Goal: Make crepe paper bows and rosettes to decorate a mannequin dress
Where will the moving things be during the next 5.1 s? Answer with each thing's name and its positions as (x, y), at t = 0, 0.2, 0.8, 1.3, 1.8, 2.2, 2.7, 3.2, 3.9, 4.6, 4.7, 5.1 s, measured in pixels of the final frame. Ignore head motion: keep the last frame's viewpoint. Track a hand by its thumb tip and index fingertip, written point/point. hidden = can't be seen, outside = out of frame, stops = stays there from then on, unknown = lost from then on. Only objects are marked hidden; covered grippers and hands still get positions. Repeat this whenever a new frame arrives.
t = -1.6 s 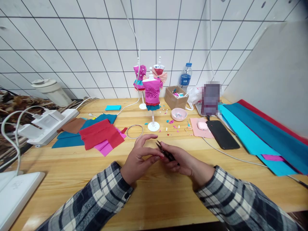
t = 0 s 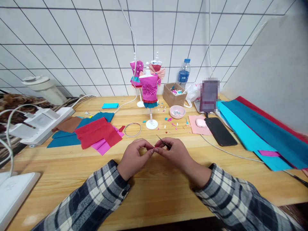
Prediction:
black thread snips: (165, 144) (165, 143) (165, 143) (161, 139) (155, 150) hidden hidden hidden (182, 142) stops
left hand: (154, 149)/(153, 151) (154, 149)/(152, 152) (157, 154)/(156, 148) (153, 147)/(152, 148) (153, 147)/(152, 148) (154, 149)/(154, 150) (154, 149)/(154, 150) (154, 148)/(153, 149) (154, 146)/(156, 145) (157, 150)/(157, 150) (157, 150)/(157, 151) (156, 148)/(155, 148)
right hand: (154, 150)/(155, 148) (157, 148)/(155, 148) (157, 148)/(158, 150) (164, 138)/(160, 143) (157, 146)/(156, 154) (156, 147)/(157, 154) (155, 148)/(157, 155) (157, 145)/(159, 153) (159, 142)/(158, 141) (157, 146)/(156, 143) (157, 147)/(156, 146) (158, 147)/(157, 149)

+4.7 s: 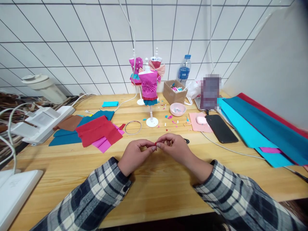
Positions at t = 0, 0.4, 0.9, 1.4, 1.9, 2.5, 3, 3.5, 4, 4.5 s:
small red crepe paper piece: (155, 145) (156, 146) (155, 146) (157, 143) (155, 143) (157, 143) (156, 143) (157, 150) stops
left hand: (157, 148)/(157, 149) (156, 146)/(155, 146) (155, 145)/(155, 147) (156, 144)/(155, 145) (155, 143)/(154, 143) (158, 147)/(157, 148) (156, 146)/(155, 147) (156, 151)/(154, 152) (155, 151)/(158, 150) (158, 152)/(157, 151)
right hand: (157, 145)/(157, 144) (158, 145)/(158, 147) (158, 146)/(158, 146) (158, 141)/(160, 143) (156, 144)/(157, 143) (158, 143)/(158, 143) (158, 146)/(157, 147) (163, 150)/(160, 153) (163, 145)/(160, 146) (162, 150)/(159, 149)

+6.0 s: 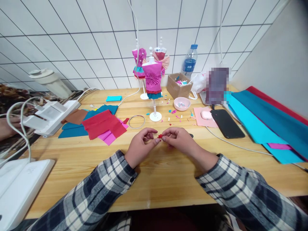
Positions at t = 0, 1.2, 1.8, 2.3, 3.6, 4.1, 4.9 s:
small red crepe paper piece: (160, 137) (159, 134) (160, 136) (161, 135) (162, 142) (165, 143) (164, 145)
left hand: (160, 139)/(158, 135) (159, 134)/(157, 137) (161, 141)/(158, 142) (162, 140)/(160, 138) (161, 143)/(161, 142) (160, 142)/(160, 142) (162, 144)/(160, 145)
right hand: (162, 138)/(162, 138) (159, 138)/(159, 138) (166, 137)/(165, 139) (162, 137)/(165, 133) (164, 144)/(165, 141) (171, 138)/(169, 135) (169, 142)/(168, 145)

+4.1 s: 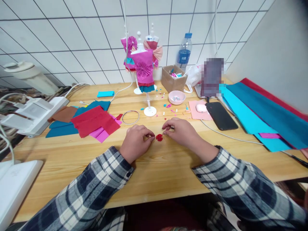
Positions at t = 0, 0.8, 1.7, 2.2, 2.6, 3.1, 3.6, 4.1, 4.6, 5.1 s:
small red crepe paper piece: (159, 137) (159, 139) (159, 139) (158, 137) (157, 138) (159, 137) (154, 136) (154, 132) (156, 135) (152, 132)
left hand: (154, 137)/(155, 137) (157, 139)/(155, 140) (156, 140)/(156, 141) (156, 139)/(156, 139) (154, 137)/(156, 138) (152, 139)/(157, 133) (155, 137)/(155, 137) (153, 133)/(152, 135) (155, 135)/(154, 134) (151, 131)/(150, 134)
right hand: (166, 132)/(163, 130) (164, 137)/(163, 140) (163, 136)/(163, 138) (163, 137)/(161, 137) (161, 137)/(160, 138) (161, 137)/(161, 139) (157, 136)/(157, 135) (156, 131)/(155, 133) (158, 134)/(157, 135) (154, 132)/(154, 132)

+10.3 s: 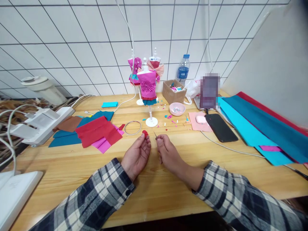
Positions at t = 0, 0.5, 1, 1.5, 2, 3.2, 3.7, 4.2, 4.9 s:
small red crepe paper piece: (145, 134) (152, 137) (157, 138) (154, 140) (150, 136) (151, 139) (151, 138) (150, 140) (151, 141)
black thread snips: (157, 139) (166, 139) (169, 137) (168, 137) (157, 139) stops
left hand: (144, 135)/(145, 135) (152, 138)/(153, 137) (156, 142)/(155, 138) (156, 142)/(155, 140) (149, 139)/(150, 136) (152, 141)/(152, 138) (151, 141)/(151, 138) (151, 142)/(151, 140) (152, 143)/(152, 141)
right hand: (158, 139)/(157, 141) (154, 142)/(156, 140) (158, 139)/(161, 142) (160, 138)/(160, 138) (156, 144)/(157, 148) (155, 146)/(155, 149) (155, 146)/(155, 149) (155, 147)/(157, 152) (156, 146)/(159, 150)

